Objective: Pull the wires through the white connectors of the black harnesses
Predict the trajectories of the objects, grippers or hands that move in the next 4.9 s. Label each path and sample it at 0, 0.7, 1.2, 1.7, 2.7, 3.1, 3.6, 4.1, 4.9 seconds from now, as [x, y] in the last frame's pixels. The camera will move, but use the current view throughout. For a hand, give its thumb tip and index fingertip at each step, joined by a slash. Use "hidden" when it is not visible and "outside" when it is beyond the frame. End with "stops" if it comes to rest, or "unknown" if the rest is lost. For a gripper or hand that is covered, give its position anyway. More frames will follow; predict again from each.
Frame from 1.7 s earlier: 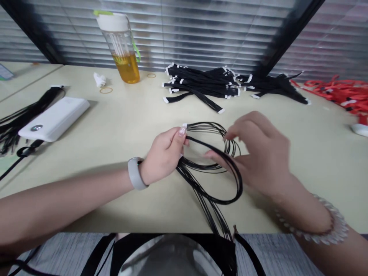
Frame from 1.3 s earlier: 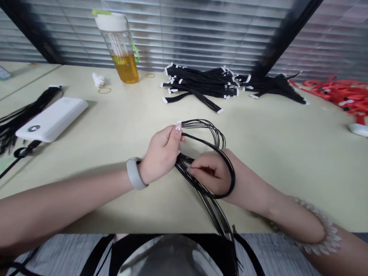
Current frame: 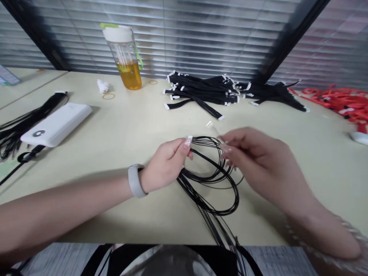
black wire harness with white connectors: [206, 179] [207, 183] [207, 184] [207, 184] [203, 166] [205, 169] stops
left hand: [191, 140]/[189, 158] [194, 145]/[192, 163] [195, 146]/[192, 164] [195, 146]/[192, 164] [182, 132]/[185, 145] [181, 134]/[186, 146] [183, 135]/[187, 147] [185, 135]/[187, 149] [185, 133]/[187, 150]
right hand: [227, 146]/[225, 140] [212, 150]/[216, 161] [214, 148]/[220, 161] [215, 150]/[219, 161] [205, 169]/[226, 178] [187, 174]/[204, 189] [189, 173]/[206, 186] [192, 174]/[208, 185] [286, 109]/[288, 94]

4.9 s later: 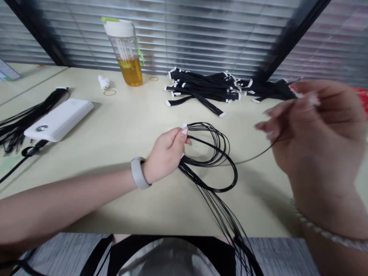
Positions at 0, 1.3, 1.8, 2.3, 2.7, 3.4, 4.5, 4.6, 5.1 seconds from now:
black wire harness with white connectors: [206, 164] [205, 183] [203, 185] [210, 173] [203, 163] [205, 163] [205, 177] [205, 177] [205, 181]
left hand: [187, 128]/[188, 146] [195, 138]/[190, 158] [198, 144]/[192, 163] [189, 132]/[188, 150] [182, 127]/[184, 144] [186, 128]/[186, 146] [194, 141]/[188, 159] [194, 141]/[189, 159] [197, 145]/[190, 162]
right hand: [287, 104]/[289, 88] [211, 151]/[210, 157] [207, 155]/[206, 159] [209, 153]/[226, 151] [195, 172]/[212, 183] [290, 110]/[283, 86] [211, 151]/[213, 160] stops

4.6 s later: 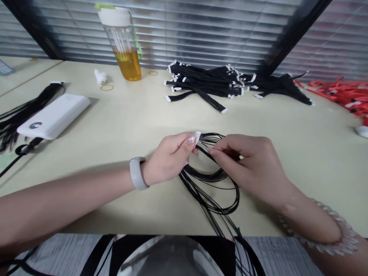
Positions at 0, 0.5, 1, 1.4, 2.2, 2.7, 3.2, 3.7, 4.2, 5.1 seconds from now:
black wire harness with white connectors: [208, 176] [208, 181] [206, 157] [209, 154] [202, 149] [209, 170] [207, 178] [207, 179] [207, 181] [205, 160]
left hand: [196, 138]/[191, 157] [200, 142]/[192, 160] [179, 118]/[182, 136] [177, 117]/[182, 131] [178, 113]/[181, 133] [192, 123]/[188, 148] [194, 128]/[187, 154] [195, 128]/[187, 155] [197, 131]/[189, 156] [185, 120]/[186, 139]
right hand: [214, 151]/[214, 159] [213, 149]/[214, 159] [222, 163]/[237, 161] [204, 167]/[214, 182] [258, 127]/[252, 119] [226, 141]/[225, 133] [215, 147]/[216, 153] [216, 148]/[217, 154] [214, 149]/[213, 153] [201, 169]/[216, 180]

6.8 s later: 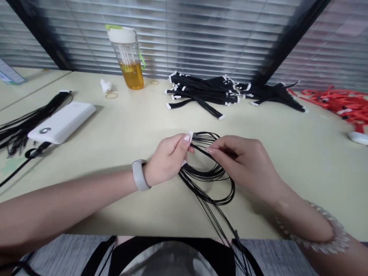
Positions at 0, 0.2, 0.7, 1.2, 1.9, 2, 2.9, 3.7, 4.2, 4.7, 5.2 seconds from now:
black wire harness with white connectors: [205, 174] [206, 176] [206, 178] [205, 178] [206, 179] [206, 179] [201, 156] [204, 158] [203, 155] [205, 160] [204, 176]
left hand: [191, 135]/[191, 152] [192, 136]/[191, 155] [193, 137]/[191, 156] [193, 137]/[191, 157] [194, 138]/[192, 158] [194, 138]/[192, 158] [178, 122]/[180, 138] [177, 125]/[184, 140] [180, 123]/[182, 140] [181, 125]/[184, 143] [192, 133]/[189, 154]
right hand: [211, 151]/[212, 158] [211, 150]/[211, 157] [209, 149]/[211, 159] [209, 149]/[213, 161] [209, 149]/[213, 160] [209, 148]/[214, 160] [208, 160]/[233, 173] [192, 172]/[206, 181] [227, 153]/[232, 161] [260, 118]/[262, 106] [209, 148]/[209, 155]

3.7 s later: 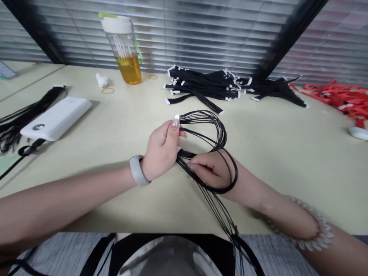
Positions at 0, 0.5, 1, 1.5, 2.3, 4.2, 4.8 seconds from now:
black wire harness with white connectors: [204, 154] [203, 151] [205, 156] [204, 173] [204, 177] [201, 154] [203, 156]
left hand: [176, 120]/[183, 136] [179, 118]/[181, 136] [180, 120]/[183, 139] [191, 129]/[188, 151] [191, 130]/[188, 153] [178, 119]/[181, 137] [175, 121]/[180, 139]
right hand: [192, 168]/[206, 177] [228, 149]/[232, 157] [263, 112]/[266, 99] [209, 144]/[209, 151] [209, 147]/[207, 153] [246, 125]/[240, 130] [198, 163]/[203, 159]

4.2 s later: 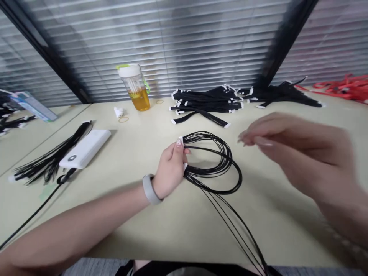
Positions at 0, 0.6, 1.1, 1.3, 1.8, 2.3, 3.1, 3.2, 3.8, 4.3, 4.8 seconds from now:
black wire harness with white connectors: [210, 170] [212, 172] [213, 171] [213, 170] [217, 180] [222, 194] [222, 195] [223, 196] [223, 196] [225, 200] [219, 179]
left hand: [184, 139]/[189, 154] [181, 141]/[188, 157] [182, 141]/[187, 159] [182, 141]/[190, 156] [189, 145]/[194, 163] [199, 157]/[200, 175] [201, 161]/[201, 179] [202, 161]/[201, 180] [202, 162]/[203, 179] [206, 166]/[206, 182] [192, 145]/[196, 160]
right hand: [247, 141]/[243, 146] [208, 180]/[213, 175] [211, 184]/[218, 195] [241, 167]/[244, 174] [264, 131]/[288, 79] [222, 164]/[220, 152] [220, 163]/[226, 163] [220, 164]/[227, 164] [220, 166]/[225, 165] [219, 166]/[224, 169] [220, 174]/[242, 178]

